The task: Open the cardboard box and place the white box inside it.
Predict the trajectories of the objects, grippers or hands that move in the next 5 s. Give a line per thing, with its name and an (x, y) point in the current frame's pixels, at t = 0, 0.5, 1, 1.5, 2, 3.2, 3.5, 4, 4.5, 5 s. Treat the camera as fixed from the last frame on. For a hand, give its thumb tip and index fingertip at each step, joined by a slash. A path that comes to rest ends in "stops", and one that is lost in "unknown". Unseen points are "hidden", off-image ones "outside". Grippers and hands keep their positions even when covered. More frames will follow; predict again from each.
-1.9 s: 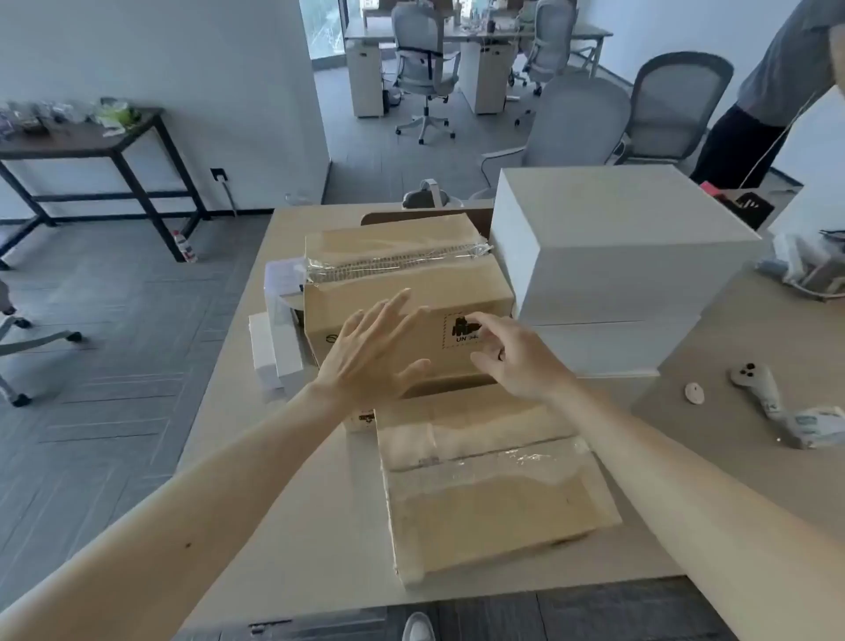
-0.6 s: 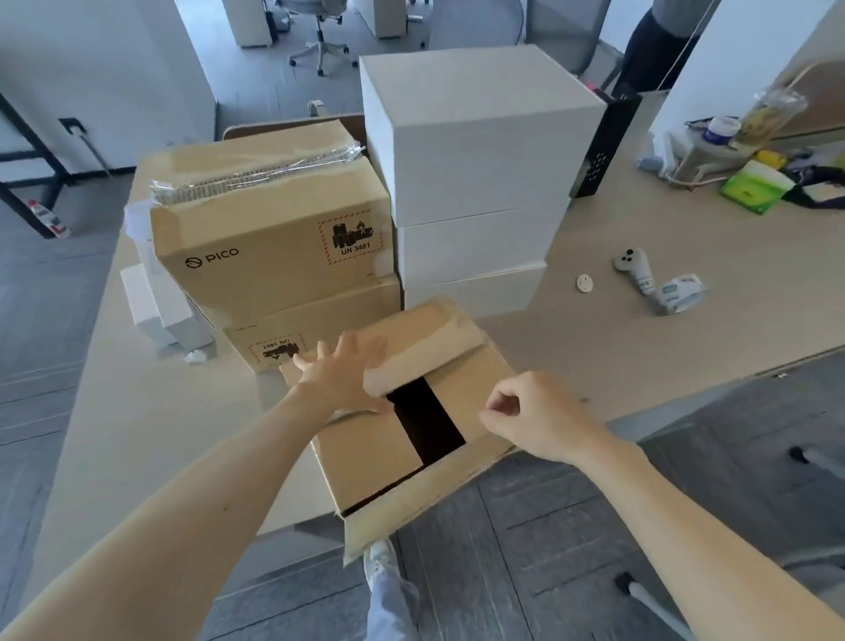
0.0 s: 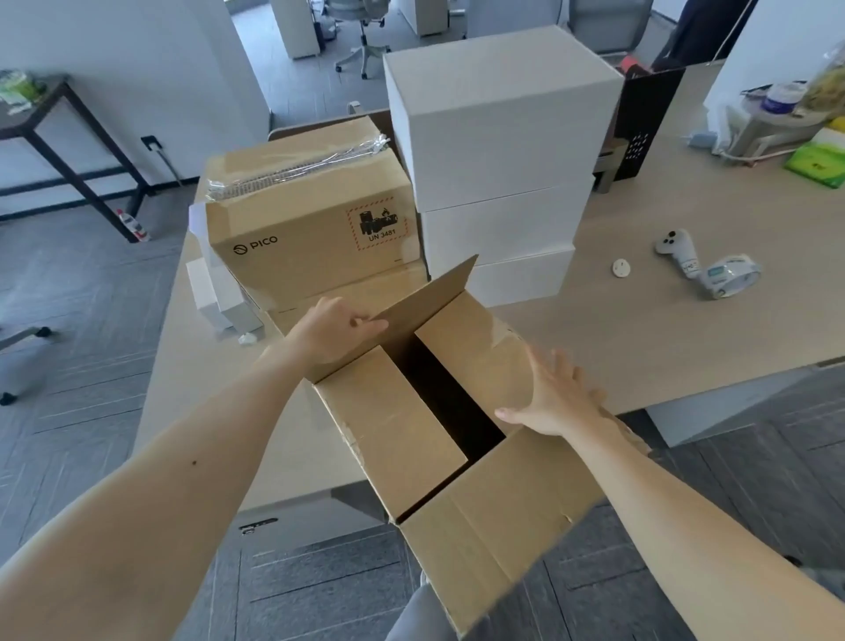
brown cardboard box: (452, 430) (437, 414) (442, 412) (452, 417) (449, 414) (443, 455) (423, 446) (389, 406) (385, 417) (370, 414)
left hand: (384, 321)/(369, 341) (352, 304)/(332, 272) (423, 385)/(383, 320) (351, 389)/(353, 317) (317, 476)/(318, 391) (328, 382)/(340, 369) (318, 362)/(319, 361) (285, 337)/(281, 341) (290, 334)/(276, 324) (360, 201)/(355, 223)
right hand: (493, 412)/(529, 338) (475, 423)/(501, 334) (476, 422)/(498, 341) (508, 380)/(510, 346) (584, 324)/(578, 345) (540, 436)/(558, 438) (514, 429)/(535, 429) (471, 380)/(491, 379) (448, 360)/(483, 354) (563, 181)/(574, 206)

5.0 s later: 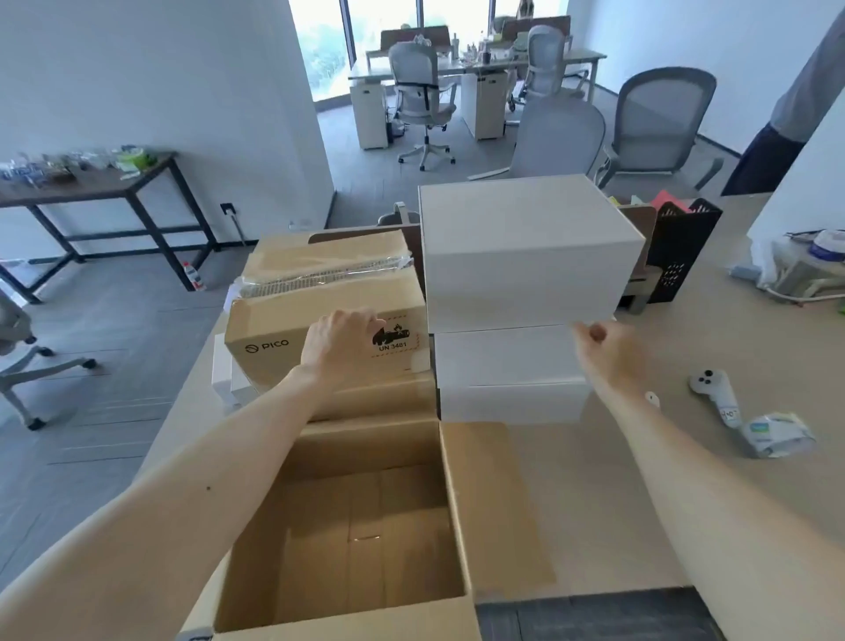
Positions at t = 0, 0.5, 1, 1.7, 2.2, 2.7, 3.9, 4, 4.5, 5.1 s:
white box: (528, 251) (521, 247) (532, 247) (550, 267) (569, 300) (509, 381) (275, 552) (269, 551) (242, 585) (211, 638)
left hand: (372, 320)/(364, 339) (446, 224)/(431, 258) (438, 251)/(462, 282) (439, 262)/(463, 291) (469, 340)/(458, 340) (356, 432)/(369, 383) (193, 573)/(237, 506) (200, 576)/(235, 520) (201, 597)/(230, 522) (232, 583)/(234, 540)
right hand: (578, 326)/(588, 354) (661, 235)/(640, 248) (642, 221)/(634, 269) (660, 250)/(620, 303) (667, 287)/(625, 312) (654, 403)/(608, 395) (438, 518)/(428, 495) (436, 518)/(427, 494) (422, 534)/(417, 494) (445, 562)/(451, 510)

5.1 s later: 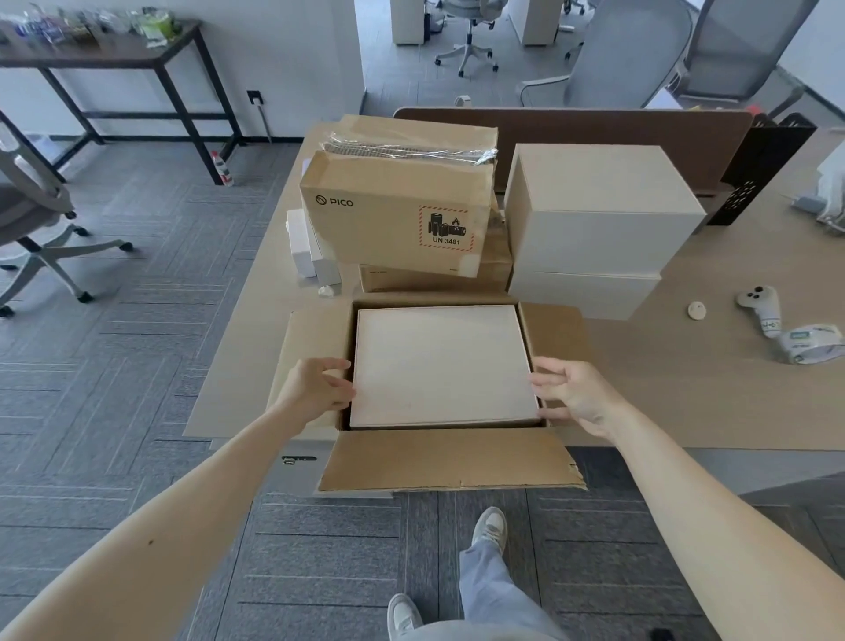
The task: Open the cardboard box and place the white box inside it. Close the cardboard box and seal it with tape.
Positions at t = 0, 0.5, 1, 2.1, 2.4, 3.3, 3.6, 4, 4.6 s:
brown cardboard box: (445, 397) (445, 397) (446, 386) (452, 385) (459, 385) (448, 399) (435, 406) (415, 417) (376, 424)
white box: (444, 366) (444, 366) (444, 366) (444, 366) (458, 336) (447, 345) (423, 362) (385, 386) (335, 397)
left hand: (352, 396)/(346, 369) (323, 374)/(299, 350) (315, 315)/(311, 316) (360, 405)/(362, 356) (359, 411)/(362, 373) (355, 345)/(350, 339) (332, 364)/(329, 349) (305, 382)/(303, 367) (263, 389)/(275, 380)
right hand: (535, 394)/(535, 362) (587, 389)/(595, 367) (595, 337)/(591, 336) (528, 413)/(531, 401) (535, 389)/(562, 364) (516, 389)/(544, 392) (503, 397)/(525, 397) (481, 404)/(505, 404) (446, 396)/(466, 394)

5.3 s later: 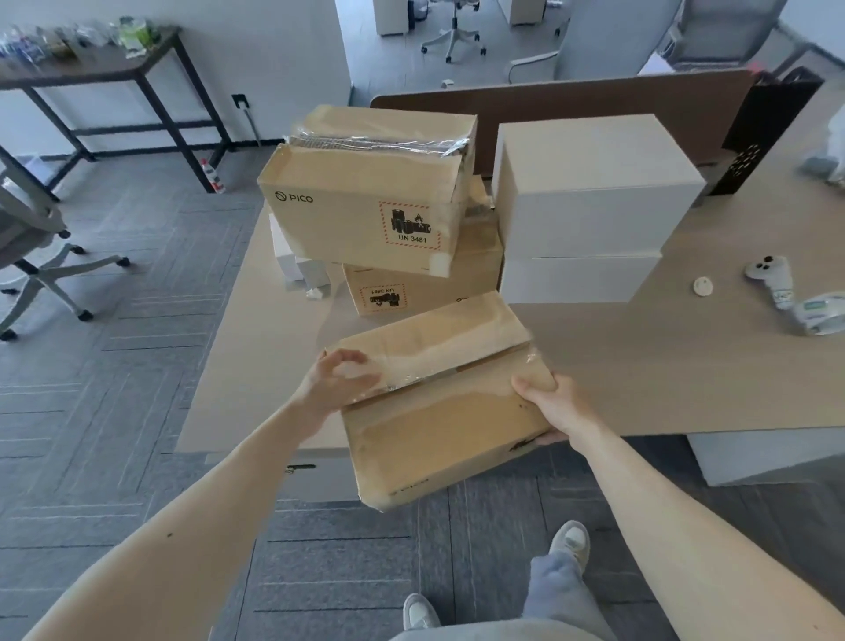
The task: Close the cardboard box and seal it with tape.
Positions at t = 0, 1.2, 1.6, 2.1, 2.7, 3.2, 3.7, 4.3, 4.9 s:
brown cardboard box: (445, 397) (661, 334) (658, 337) (661, 324) stops
roll of clear tape: (821, 315) (821, 315) (821, 315) (808, 311) (817, 342) (819, 349) (822, 310) (737, 292) (667, 309)
left hand: (383, 379)/(370, 364) (688, 315)/(653, 304) (722, 304)/(677, 290) (717, 291)/(689, 297) (723, 288)/(716, 297) (726, 287)/(721, 296) (732, 285)/(714, 290) (716, 270)/(710, 281) (591, 292)/(593, 299)
right hand: (509, 378)/(527, 384) (752, 325)/(747, 346) (769, 324)/(764, 355) (818, 305)/(824, 295) (815, 324)/(818, 321) (814, 322)/(819, 329) (835, 276)/(823, 288) (769, 255)/(747, 261) (657, 280)/(660, 276)

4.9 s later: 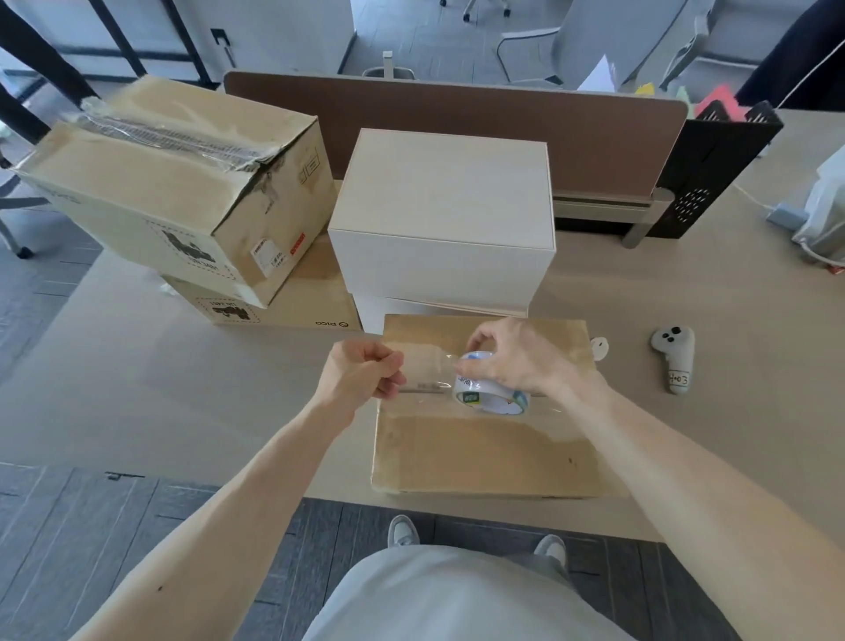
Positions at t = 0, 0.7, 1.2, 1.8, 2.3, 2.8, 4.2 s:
roll of clear tape: (491, 389) (444, 390) (443, 388) (442, 384) (447, 371) (505, 375) (541, 385)
left hand: (397, 359)/(396, 368) (356, 382)/(356, 391) (376, 388)/(374, 400) (430, 416)/(418, 349) (443, 408)/(411, 336) (448, 409)/(416, 330) (486, 411)/(440, 334)
right hand: (453, 364)/(471, 357) (414, 366)/(441, 359) (412, 367)/(437, 359) (424, 363)/(436, 358) (428, 360)/(476, 382) (470, 366)/(525, 372) (497, 369)/(546, 380)

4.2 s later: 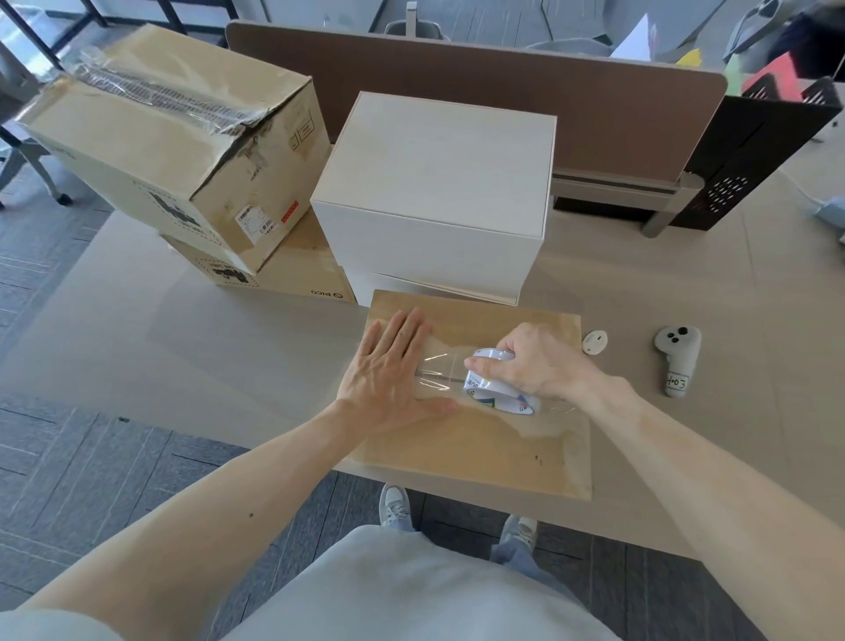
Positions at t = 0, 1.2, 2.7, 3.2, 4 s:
roll of clear tape: (502, 382) (552, 385) (646, 413) (639, 419) (614, 423)
left hand: (458, 398)/(423, 317) (517, 407)/(478, 324) (546, 410)/(523, 334) (544, 409)/(524, 334) (609, 396)/(585, 330)
right hand: (469, 359)/(518, 375) (517, 364)/(580, 373) (605, 388)/(676, 394) (592, 398)/(658, 396) (595, 385)/(632, 402)

